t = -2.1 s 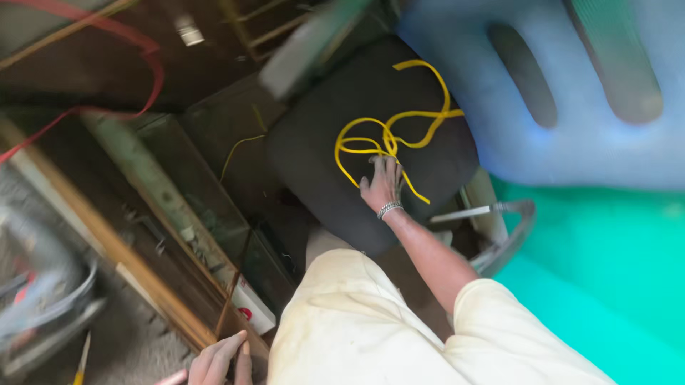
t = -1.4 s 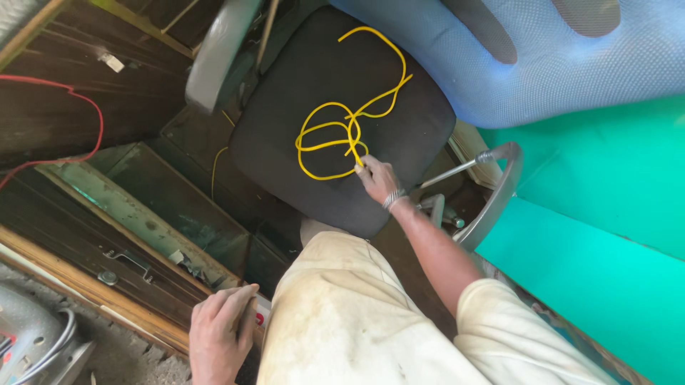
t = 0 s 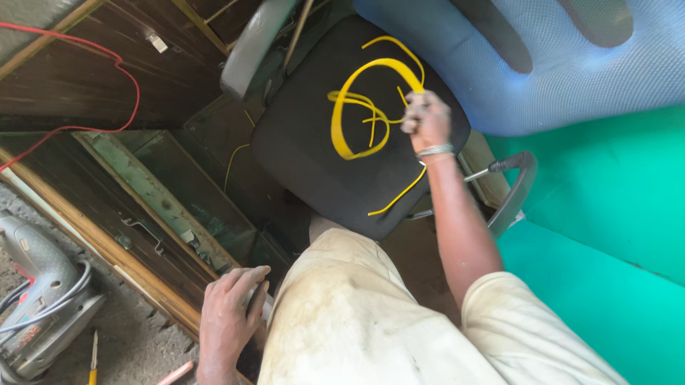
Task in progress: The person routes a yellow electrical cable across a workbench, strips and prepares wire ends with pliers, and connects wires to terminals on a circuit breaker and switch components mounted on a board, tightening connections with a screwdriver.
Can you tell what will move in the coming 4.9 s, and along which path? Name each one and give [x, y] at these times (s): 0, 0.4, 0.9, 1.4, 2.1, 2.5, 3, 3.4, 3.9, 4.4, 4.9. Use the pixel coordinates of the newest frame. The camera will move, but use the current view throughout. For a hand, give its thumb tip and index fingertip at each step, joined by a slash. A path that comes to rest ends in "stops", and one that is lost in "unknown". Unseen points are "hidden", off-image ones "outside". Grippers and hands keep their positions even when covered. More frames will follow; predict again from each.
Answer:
yellow cable length: [415, 60] [415, 60] [420, 81] [409, 118] [317, 248] outside outside outside outside outside outside
coiled yellow cable: [366, 109] [393, 119] [303, 150] [303, 150] [303, 150] [303, 150] [303, 150] [328, 89] [173, 193] outside hidden
short yellow cable: [405, 192] [405, 192] [405, 192] [405, 192] [405, 192] [405, 192] [405, 192] [383, 101] [224, 132] [242, 122] [242, 122]
left hand: [266, 286]/[266, 267] [273, 278]/[273, 260] [275, 284]/[275, 263] [274, 282]/[275, 263] [280, 286]/[278, 254] outside [311, 341]/[297, 331] [313, 296]/[301, 290] [294, 372]/[275, 362] outside outside
right hand: [410, 102]/[411, 94] [430, 118]/[429, 118] [366, 124]/[368, 109] [460, 75]/[460, 75] [353, 150]/[341, 137] [284, 294]/[300, 286] [283, 187]/[270, 168] [356, 126]/[371, 118] [218, 197]/[209, 183] outside outside

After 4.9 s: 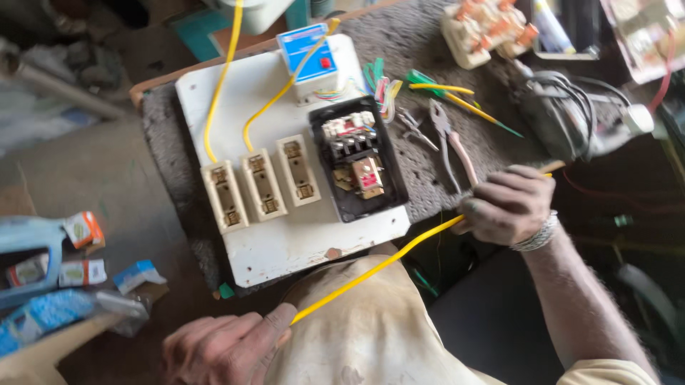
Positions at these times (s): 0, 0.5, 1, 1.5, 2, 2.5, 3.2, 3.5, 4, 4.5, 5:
yellow cable length: [380, 266] [380, 169] [360, 168] [328, 199] [354, 178] [385, 184] [211, 264] [190, 171] [202, 238] outside [253, 190]
left hand: [277, 337]/[282, 305] [278, 247]/[262, 236] [293, 267]/[289, 272] [193, 244]/[185, 240] [238, 269]/[252, 245] [210, 245]/[206, 228] [149, 223]/[141, 213] [113, 183]/[106, 174] [98, 213]/[98, 213] [57, 254]/[70, 257] [271, 163]/[268, 145]
right hand: [450, 223]/[466, 204] [490, 88]/[502, 92] [457, 97]/[451, 90] [462, 181]/[455, 167] [494, 116]/[495, 111] [526, 68]/[526, 76] [388, 265]/[383, 254] [375, 195]/[375, 193] [338, 242]/[342, 239] [439, 187]/[448, 143] [458, 165]/[454, 162]

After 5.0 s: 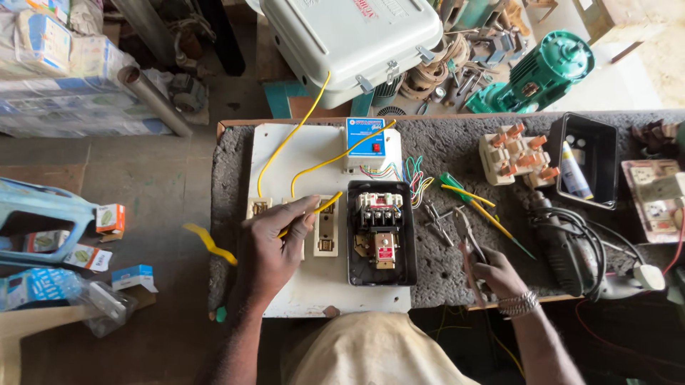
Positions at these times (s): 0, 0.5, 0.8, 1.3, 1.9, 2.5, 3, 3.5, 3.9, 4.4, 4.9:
yellow cable length: [289, 229] [313, 210] [303, 207] [261, 257] [263, 265] [269, 235] [259, 228] [266, 228] [262, 222] [270, 222] [285, 207]
pink-handled pliers: [469, 246] [426, 224] [388, 217] [378, 205] [393, 201] [384, 179] [408, 190] [378, 180] [383, 186] [384, 176] [391, 169]
left hand: [311, 212]/[313, 197] [319, 205]/[320, 205] [325, 200]/[323, 198] [361, 192]/[353, 188] [373, 193]/[376, 184] [360, 175]/[357, 172] [370, 191]/[366, 188] [356, 176]/[353, 175] [363, 182]/[360, 181] [391, 196]/[368, 165] [400, 183]/[356, 177]
right hand: [470, 268]/[467, 263] [432, 287]/[408, 240] [407, 294]/[380, 220] [395, 268]/[373, 205] [398, 217]/[383, 188] [395, 224]/[378, 196] [404, 201]/[391, 171] [389, 233]/[372, 200] [397, 212]/[381, 175] [395, 189]/[386, 175] [381, 215]/[374, 197]

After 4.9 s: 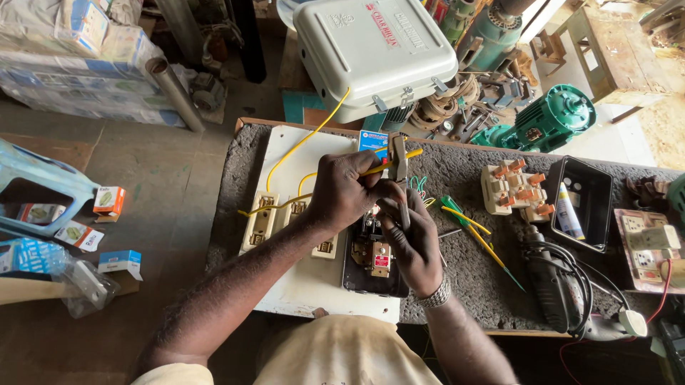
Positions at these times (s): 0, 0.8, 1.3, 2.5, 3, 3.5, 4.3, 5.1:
yellow cable length: [294, 200] [400, 201] [260, 211] [270, 210] [292, 192] [283, 202] [244, 199] [256, 161]
pink-handled pliers: [399, 180] [409, 200] [411, 199] [386, 188] [397, 191] [391, 192] [390, 233] [385, 234]
left hand: [406, 192]/[365, 181] [385, 195]/[385, 192] [396, 215]/[402, 186] [394, 207]/[371, 188] [400, 208]/[363, 196] [395, 204]/[360, 196] [337, 167]/[341, 167] [354, 183]/[358, 175]
right hand: [384, 222]/[379, 204] [406, 199]/[400, 176] [407, 209]/[413, 202] [382, 224]/[375, 201] [384, 229]/[374, 215] [391, 230]/[374, 213] [428, 286]/[386, 250] [419, 284]/[406, 269]

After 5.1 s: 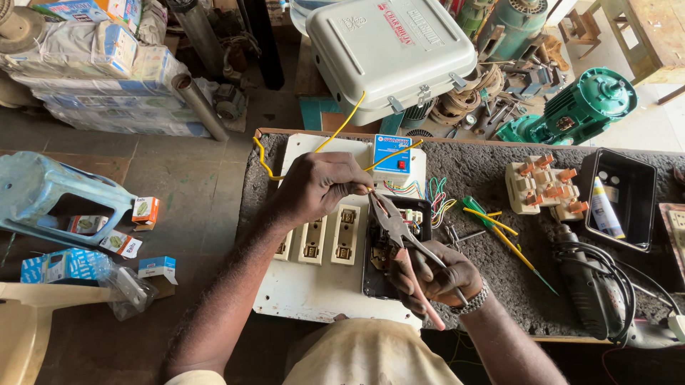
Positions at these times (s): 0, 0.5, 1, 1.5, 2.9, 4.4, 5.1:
yellow cable length: [270, 174] [274, 158] [279, 159] [263, 154] [270, 164] [263, 164] [234, 160]
pink-handled pliers: [402, 241] [389, 247] [402, 242] [393, 242] [397, 240] [406, 247] [418, 278]
left hand: [368, 191]/[371, 183] [360, 181]/[359, 174] [366, 189]/[369, 181] [360, 173]/[354, 167] [362, 181]/[359, 174] [371, 183]/[368, 175] [351, 159]/[344, 153]
right hand: [439, 292]/[425, 276] [433, 295]/[394, 274] [437, 295]/[420, 278] [437, 295]/[391, 267] [419, 295]/[407, 285] [446, 300]/[433, 292] [466, 321]/[424, 313]

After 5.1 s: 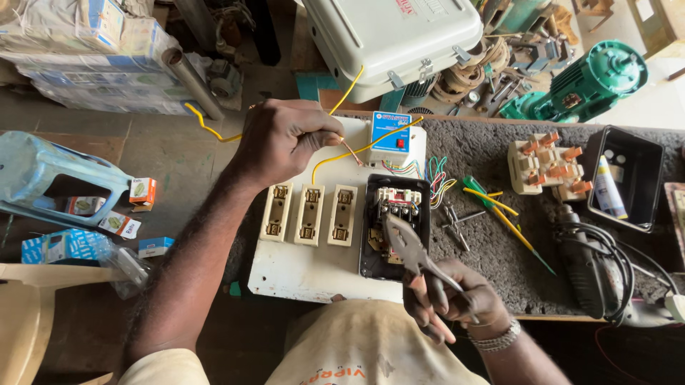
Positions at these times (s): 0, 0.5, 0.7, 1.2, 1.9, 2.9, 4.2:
yellow cable length: [223, 138] [254, 142] [256, 135] [261, 134] [235, 143] [306, 265] [359, 286]
pink-handled pliers: [415, 260] [401, 224] [400, 225] [383, 222] [393, 225] [501, 213] [513, 216]
left hand: [346, 137]/[340, 131] [362, 155]/[356, 146] [363, 154]/[356, 148] [355, 144]/[348, 136] [353, 153]/[349, 149] [362, 204]/[374, 205] [397, 197]/[396, 194]
right hand: [463, 302]/[421, 294] [446, 278]/[428, 270] [422, 280]/[410, 269] [424, 275]/[387, 250] [408, 278]/[391, 256] [484, 230]/[501, 212] [420, 186]/[424, 186]

